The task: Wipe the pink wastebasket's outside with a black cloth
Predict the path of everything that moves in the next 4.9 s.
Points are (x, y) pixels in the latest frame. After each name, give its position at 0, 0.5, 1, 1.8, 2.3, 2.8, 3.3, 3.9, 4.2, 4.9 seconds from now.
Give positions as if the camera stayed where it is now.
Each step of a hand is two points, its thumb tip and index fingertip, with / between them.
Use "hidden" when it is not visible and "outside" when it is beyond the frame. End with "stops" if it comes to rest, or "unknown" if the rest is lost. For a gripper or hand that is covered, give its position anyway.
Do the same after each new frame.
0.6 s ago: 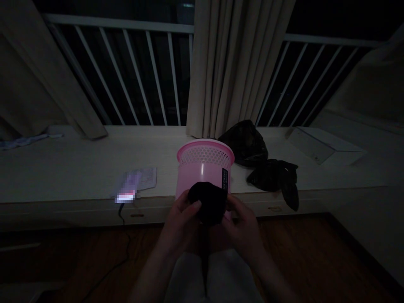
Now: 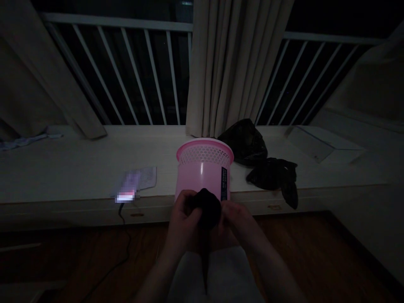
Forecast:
black cloth: (208, 208) (211, 213) (215, 219) (215, 220) (200, 203) (204, 205) (223, 206) (228, 214) (216, 204) (215, 209)
left hand: (200, 208)/(196, 198) (202, 216)/(202, 208) (216, 224)/(218, 206) (212, 224)/(199, 216) (199, 203)/(192, 205) (202, 205)/(195, 205) (217, 218)/(211, 211) (215, 210)/(214, 200) (209, 203)/(206, 203) (192, 193)/(186, 193)
right hand: (218, 205)/(213, 214) (217, 209)/(226, 209) (220, 209)/(216, 207) (220, 205)/(225, 211) (212, 222)/(205, 219) (220, 216)/(216, 214) (230, 205)/(236, 216) (228, 210)/(228, 204) (225, 212)/(225, 201) (244, 194)/(239, 195)

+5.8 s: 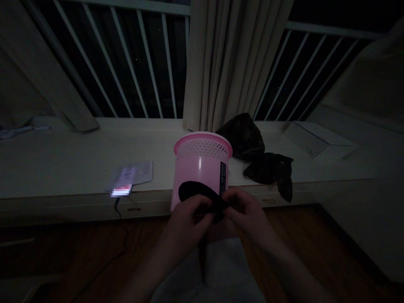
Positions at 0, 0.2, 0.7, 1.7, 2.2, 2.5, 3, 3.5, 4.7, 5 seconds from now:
black cloth: (202, 193) (211, 194) (217, 200) (187, 217) (190, 230) (217, 216) (219, 222) (217, 219) (220, 224) (212, 209)
left hand: (213, 212)/(211, 206) (207, 207)/(203, 202) (209, 200)/(207, 196) unknown
right hand: (223, 208)/(222, 203) (227, 205)/(223, 196) (232, 207)/(223, 204) (224, 195)/(214, 185) (218, 200)/(214, 206) (226, 195)/(230, 194) (231, 197)/(225, 193) (223, 202)/(221, 188) (225, 211)/(215, 201) (218, 208)/(212, 204)

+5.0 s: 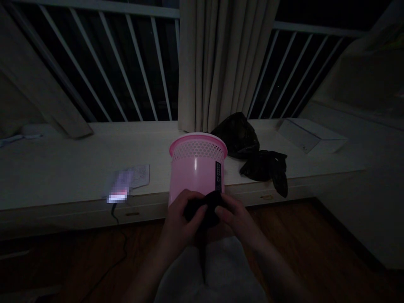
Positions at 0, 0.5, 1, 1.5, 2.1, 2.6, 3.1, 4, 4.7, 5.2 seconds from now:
black cloth: (208, 209) (213, 219) (206, 214) (205, 217) (208, 217) (207, 221) (199, 214) (208, 204) (216, 207) (213, 203)
left hand: (203, 206)/(203, 201) (208, 213)/(210, 206) (208, 218)/(205, 207) (208, 222)/(208, 211) (209, 217)/(205, 211) (210, 209)/(199, 213) (207, 219)/(201, 215) (194, 206)/(185, 215) (213, 211)/(204, 203) (211, 206)/(200, 197)
right hand: (213, 207)/(208, 203) (214, 208)/(207, 203) (213, 214)/(215, 211) (214, 211)/(223, 200) (217, 214)/(226, 212) (219, 244)/(217, 222) (210, 216)/(215, 210) (224, 204)/(219, 203) (228, 209)/(219, 201) (215, 203)/(212, 197)

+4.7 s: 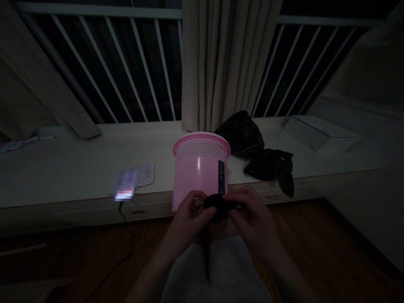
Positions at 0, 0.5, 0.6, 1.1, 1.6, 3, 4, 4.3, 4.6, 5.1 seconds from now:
black cloth: (218, 205) (215, 202) (217, 201) (215, 196) (235, 180) (204, 171) (200, 166) (198, 168) (195, 169) (194, 170)
left hand: (215, 210)/(206, 202) (213, 204)/(202, 196) (216, 205)/(207, 194) (216, 199)/(208, 196) (191, 147)/(189, 151) (202, 129)/(198, 137) (202, 129)/(197, 137) (199, 132)/(196, 140) (197, 133)/(194, 142) (192, 133)/(190, 144)
right hand: (230, 208)/(221, 200) (218, 201)/(214, 196) (219, 198)/(216, 194) (218, 194)/(214, 192) (233, 176)/(232, 171) (200, 168)/(202, 170) (199, 171)/(195, 163) (200, 176)/(193, 166) (199, 178)/(191, 167) (198, 179)/(189, 168)

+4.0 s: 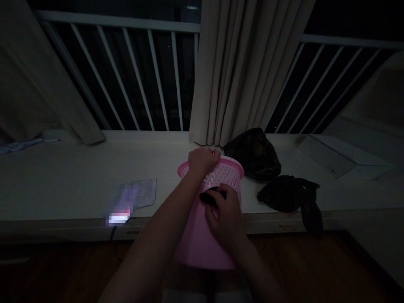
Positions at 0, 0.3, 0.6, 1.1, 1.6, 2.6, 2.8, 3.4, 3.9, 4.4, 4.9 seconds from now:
black cloth: (211, 197) (209, 198) (206, 199) (204, 200) (205, 198) (211, 195) (212, 197) (217, 195) (217, 200) (212, 206) (215, 205)
pink wastebasket: (208, 212) (207, 212) (208, 207) (208, 211) (207, 212) (203, 202) (204, 204) (205, 201) (205, 205) (201, 204) (203, 201)
white paper sheet: (134, 195) (134, 195) (134, 195) (134, 195) (134, 195) (134, 195) (134, 195) (80, 155) (31, 139) (114, 158) (173, 180)
left hand: (215, 149)/(208, 155) (212, 151)/(207, 159) (208, 152)/(204, 161) (203, 152)/(199, 162) (208, 151)/(204, 160) (110, 214)/(108, 217) (110, 210)/(110, 221) (46, 162)/(33, 164) (53, 178)/(40, 178) (94, 177)/(90, 176) (119, 194)/(123, 188)
right hand: (211, 204)/(206, 193) (211, 209)/(203, 196) (210, 211)/(201, 197) (209, 213)/(199, 199) (208, 209)/(201, 196) (210, 202)/(207, 186) (210, 204)/(207, 188) (215, 202)/(212, 187) (214, 205)/(213, 189) (209, 211)/(208, 194) (212, 209)/(211, 193)

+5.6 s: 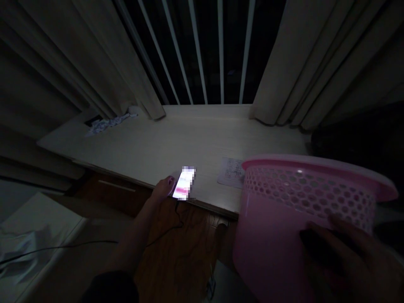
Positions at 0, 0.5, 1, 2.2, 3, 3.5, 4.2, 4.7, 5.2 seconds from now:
black cloth: (322, 247) (325, 249) hidden (318, 247) (321, 252) (342, 262) (319, 255) (321, 252) (316, 250)
pink wastebasket: (303, 236) (302, 231) hidden (302, 234) (303, 237) (314, 252) (300, 252) stops
white paper sheet: (232, 173) (232, 173) (232, 173) (232, 173) (232, 175) (221, 189) (191, 177) (190, 175) (190, 181)
left hand: (174, 180)/(175, 180) (190, 186)/(179, 181) (192, 188)/(178, 181) (190, 182)/(181, 177) (231, 200)/(232, 190) (212, 203)/(217, 200) (174, 187)/(182, 183) (176, 186)/(183, 182) (184, 195)/(188, 196)

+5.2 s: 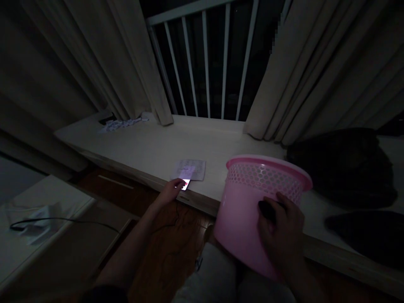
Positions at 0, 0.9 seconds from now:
left hand: (184, 183)/(186, 185) (257, 160)/(254, 152)

